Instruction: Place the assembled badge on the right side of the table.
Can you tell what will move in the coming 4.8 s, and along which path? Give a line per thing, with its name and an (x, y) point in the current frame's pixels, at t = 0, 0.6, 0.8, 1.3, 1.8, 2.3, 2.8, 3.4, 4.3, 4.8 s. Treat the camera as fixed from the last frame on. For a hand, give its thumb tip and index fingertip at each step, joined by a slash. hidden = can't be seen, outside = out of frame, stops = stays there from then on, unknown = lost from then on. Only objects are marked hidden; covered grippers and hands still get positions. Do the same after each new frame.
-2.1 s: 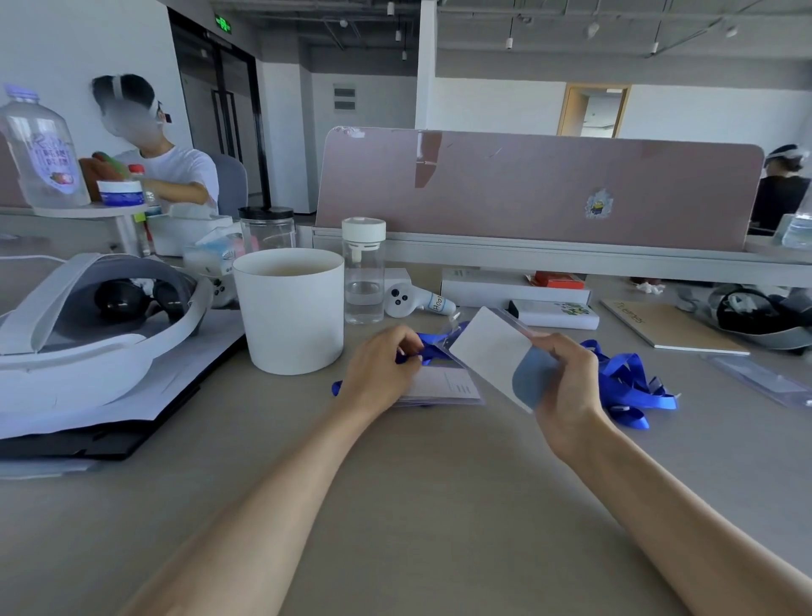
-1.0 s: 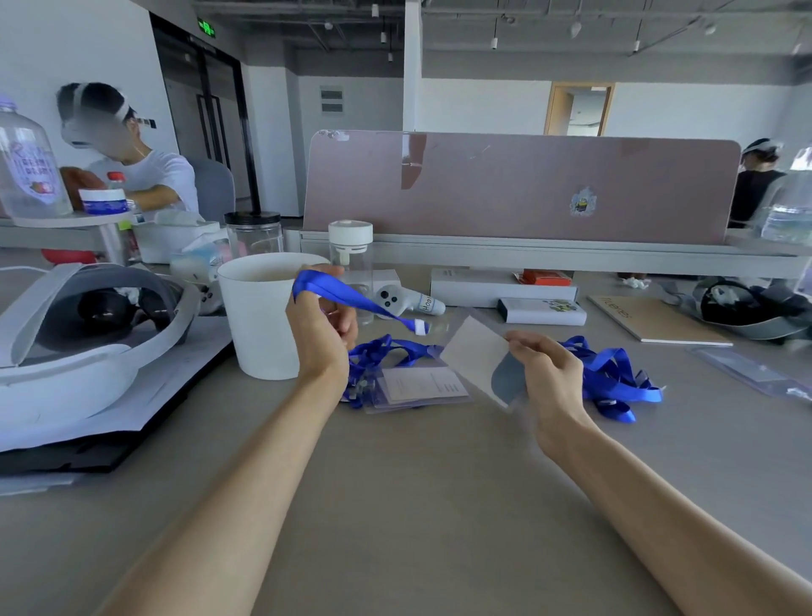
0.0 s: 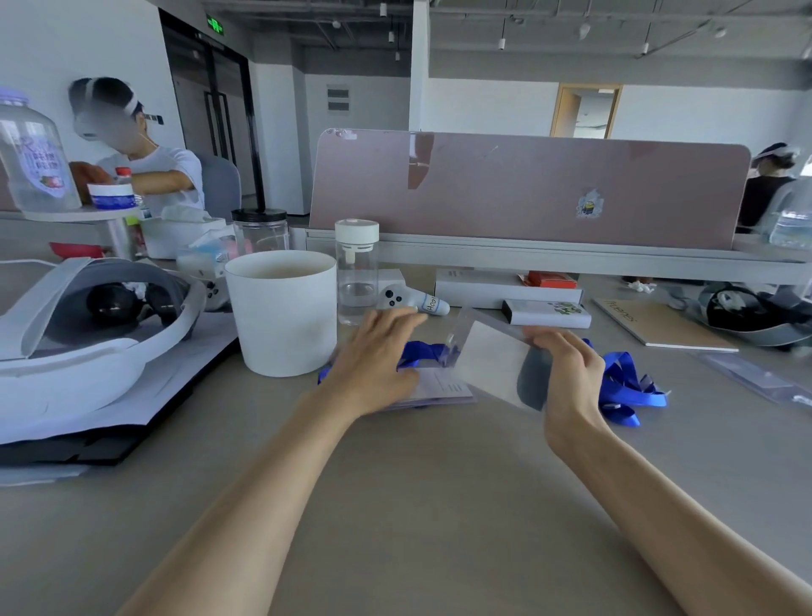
clear badge holder with white and blue card: (501, 365) (493, 376) (487, 387) (455, 402) (454, 405) (471, 389) (466, 392) hidden hidden (486, 389)
blue lanyard: (412, 353) (397, 375) (401, 378) (377, 388) (371, 394) (367, 395) (365, 395) (367, 394) stops
left hand: (411, 367)/(423, 313) (415, 326)/(415, 321) (412, 335)/(443, 327) (437, 344)/(457, 344) (440, 343)/(462, 355) (423, 335)/(445, 355) (457, 356)/(450, 364) (450, 345)/(443, 340) (453, 344)/(439, 339) (443, 341)/(433, 337)
right hand: (536, 337)/(525, 338) (525, 348)/(510, 338) (522, 359)/(506, 341) (444, 383)/(443, 381) (450, 384)/(446, 391) (447, 390)/(448, 395) (445, 396)/(451, 400) (454, 385)/(461, 393) (456, 382)/(470, 389) (444, 368)/(443, 372)

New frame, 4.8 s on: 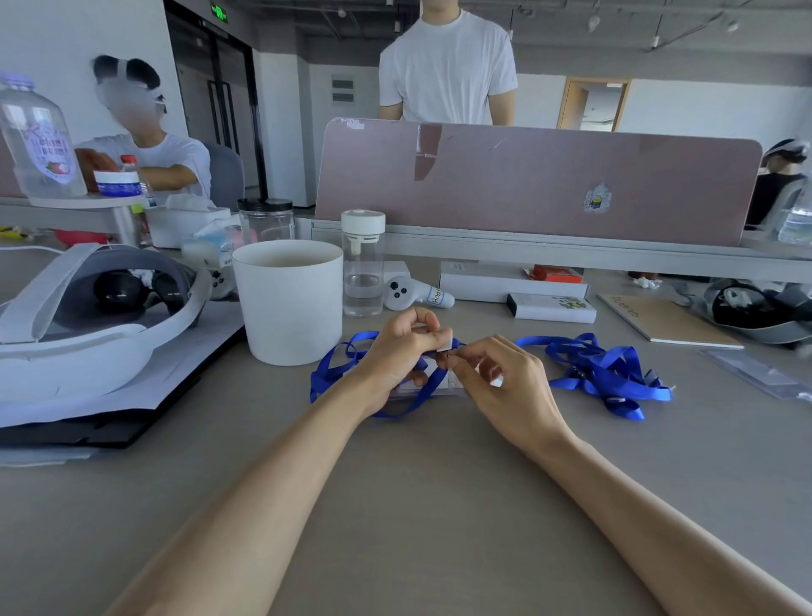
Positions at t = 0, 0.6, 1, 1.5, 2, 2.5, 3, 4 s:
clear badge holder with white and blue card: (492, 380) (493, 377) (498, 376) (499, 376) (490, 370) (481, 382) (481, 404) (492, 411)
blue lanyard: (376, 380) (379, 381) (380, 381) (379, 381) (377, 379) (370, 382) (366, 380) (451, 328)
left hand: (450, 332)/(439, 328) (442, 330)/(417, 329) (445, 331)/(421, 333) (443, 335)/(422, 334) (436, 343)/(422, 331) (415, 344)/(412, 333) (422, 333)/(423, 331) (375, 324)/(393, 310)
right hand: (450, 359)/(449, 363) (456, 353)/(469, 368) (461, 349)/(474, 365) (464, 358)/(469, 368) (469, 364)/(463, 353) (472, 356)/(466, 348) (467, 358)/(469, 345) (545, 325)/(534, 334)

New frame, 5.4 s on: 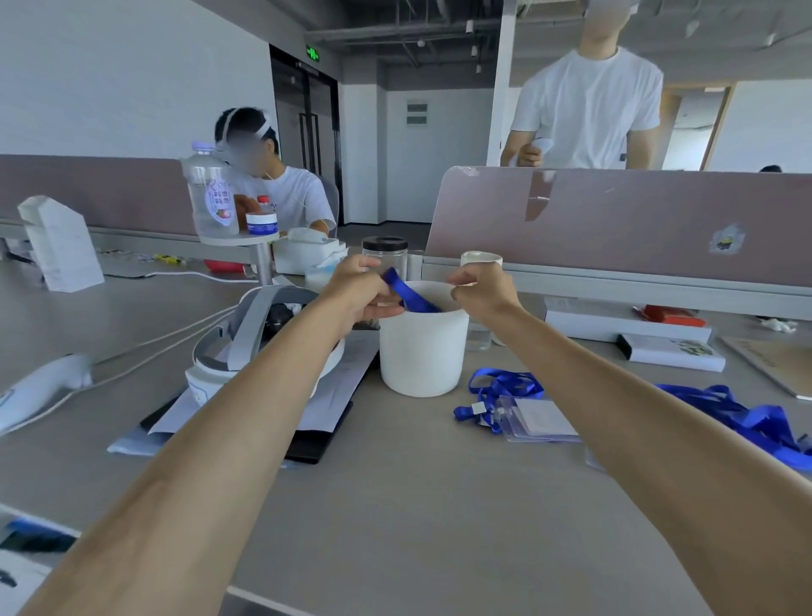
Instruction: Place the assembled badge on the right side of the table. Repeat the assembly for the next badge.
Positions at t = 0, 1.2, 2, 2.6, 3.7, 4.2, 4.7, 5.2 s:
clear badge holder with white and blue card: (596, 460) (698, 478) (785, 490) stops
blue lanyard: (708, 405) (682, 411) (687, 412) (694, 408) (653, 423) (652, 417) (668, 415) (648, 413)
blue lanyard: (769, 432) (753, 432) (769, 427) (774, 432) (796, 430) (765, 456) (731, 464) (743, 472)
left hand: (385, 294)/(384, 267) (669, 454)/(657, 435) (680, 439)/(680, 431) (695, 414)/(699, 440) (608, 359)/(613, 363) (617, 370)/(610, 372) (602, 356)/(597, 358) (604, 362)/(598, 361)
right hand: (462, 292)/(448, 279) (753, 438)/(727, 411) (737, 442)/(722, 439) (730, 428)/(720, 428) (750, 461)/(725, 450) (806, 425)/(778, 416) outside (712, 444)/(739, 408)

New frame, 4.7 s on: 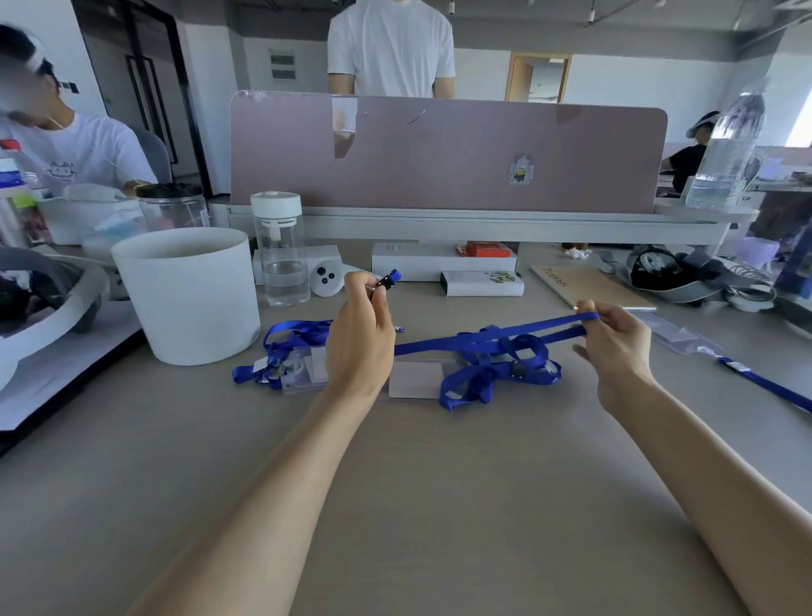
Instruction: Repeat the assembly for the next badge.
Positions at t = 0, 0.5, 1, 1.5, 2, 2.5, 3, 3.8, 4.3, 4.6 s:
clear badge holder with white and blue card: (425, 380) (425, 380) (425, 380) (425, 380) (462, 387) (478, 399) (505, 350) (501, 364) (506, 394) (523, 406)
blue lanyard: (467, 340) (447, 341) (446, 343) (452, 356) (462, 351) (461, 348) (443, 353) (434, 353) (465, 327) (467, 336)
blue lanyard: (495, 373) (478, 376) (550, 357) (570, 362) (588, 363) stops
left hand: (378, 286)/(376, 289) (382, 292)/(380, 294) (348, 315)/(346, 313) (415, 327)/(402, 329) (419, 324)/(417, 326) (415, 330)/(419, 328) (419, 332)/(424, 331) (422, 337)/(427, 338) (439, 343)/(442, 342) (456, 349)/(454, 342)
right hand: (584, 301)/(575, 307) (481, 358)/(510, 321) (585, 357)/(558, 344) (515, 350)/(497, 337) (465, 398)/(492, 389) (470, 416)/(487, 372) (524, 335)/(512, 313) (515, 345)/(501, 331) (493, 359)/(479, 352) (478, 355)/(471, 344)

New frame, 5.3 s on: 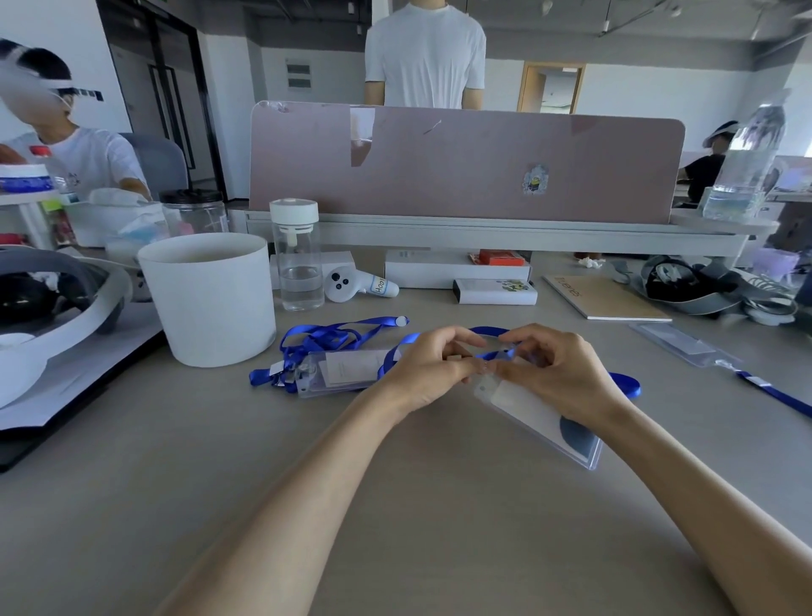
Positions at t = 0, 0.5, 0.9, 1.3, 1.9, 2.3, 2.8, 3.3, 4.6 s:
clear badge holder with white and blue card: (540, 417) (539, 416) (538, 416) (537, 417) (524, 422) (526, 422) (537, 425) (535, 396) (740, 395)
blue lanyard: (480, 343) (483, 344) (482, 343) (481, 344) (478, 349) (485, 348) (487, 348) (481, 348) (602, 464)
left hand: (488, 362)/(486, 343) (488, 362)/(480, 335) (483, 365)/(480, 342) (483, 374)/(473, 354) (475, 387)/(470, 370) (487, 373)/(476, 355) (493, 374)/(480, 367) (481, 361)/(470, 346) (730, 395)/(670, 409)
right hand: (490, 366)/(497, 342) (491, 364)/(497, 342) (490, 362)/(496, 339) (485, 365)/(495, 340) (486, 369)/(486, 343) (497, 373)/(487, 363) (503, 378)/(497, 365) (531, 371)/(546, 338) (763, 415)/(743, 380)

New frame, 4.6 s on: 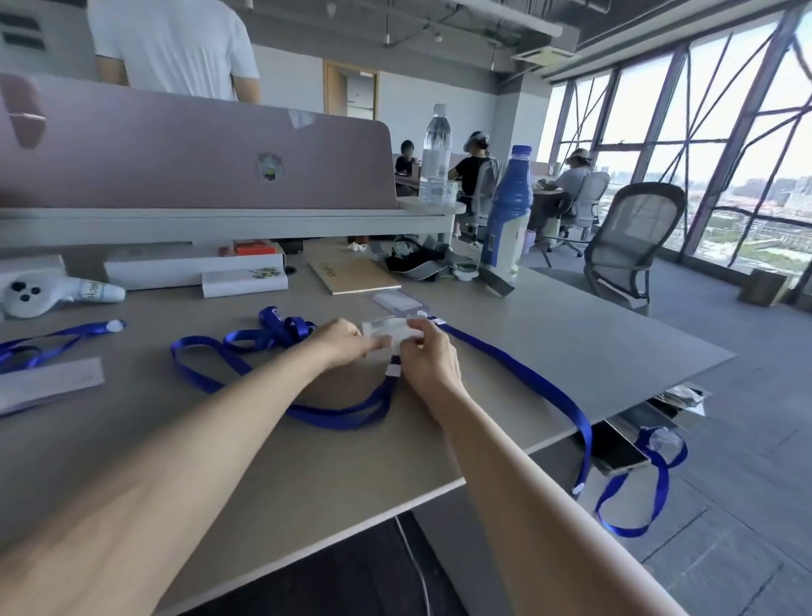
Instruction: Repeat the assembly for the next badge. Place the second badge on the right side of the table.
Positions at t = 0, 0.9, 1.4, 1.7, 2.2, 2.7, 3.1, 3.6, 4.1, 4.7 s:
clear badge holder with white and blue card: (393, 331) (353, 308) stops
blue lanyard: (311, 414) (375, 392) (380, 410) (389, 423) (449, 395) (470, 396) (476, 383) (498, 384) (484, 395) (393, 338)
left hand: (395, 334)/(365, 355) (353, 313)/(352, 306) (381, 348)/(387, 331) (379, 345)/(395, 337) (378, 345)/(396, 337) (387, 346)/(394, 337) (378, 342)/(398, 337) (382, 347)/(398, 338) (379, 370)/(384, 346) outside
right hand: (409, 343)/(406, 321) (440, 381)/(425, 376) (423, 351)/(433, 375) (403, 357)/(403, 354) (461, 371)/(453, 381) (422, 357)/(426, 369) (417, 357)/(413, 369) (534, 406)/(517, 407) (481, 380)/(475, 388) (15, 409)/(44, 374)

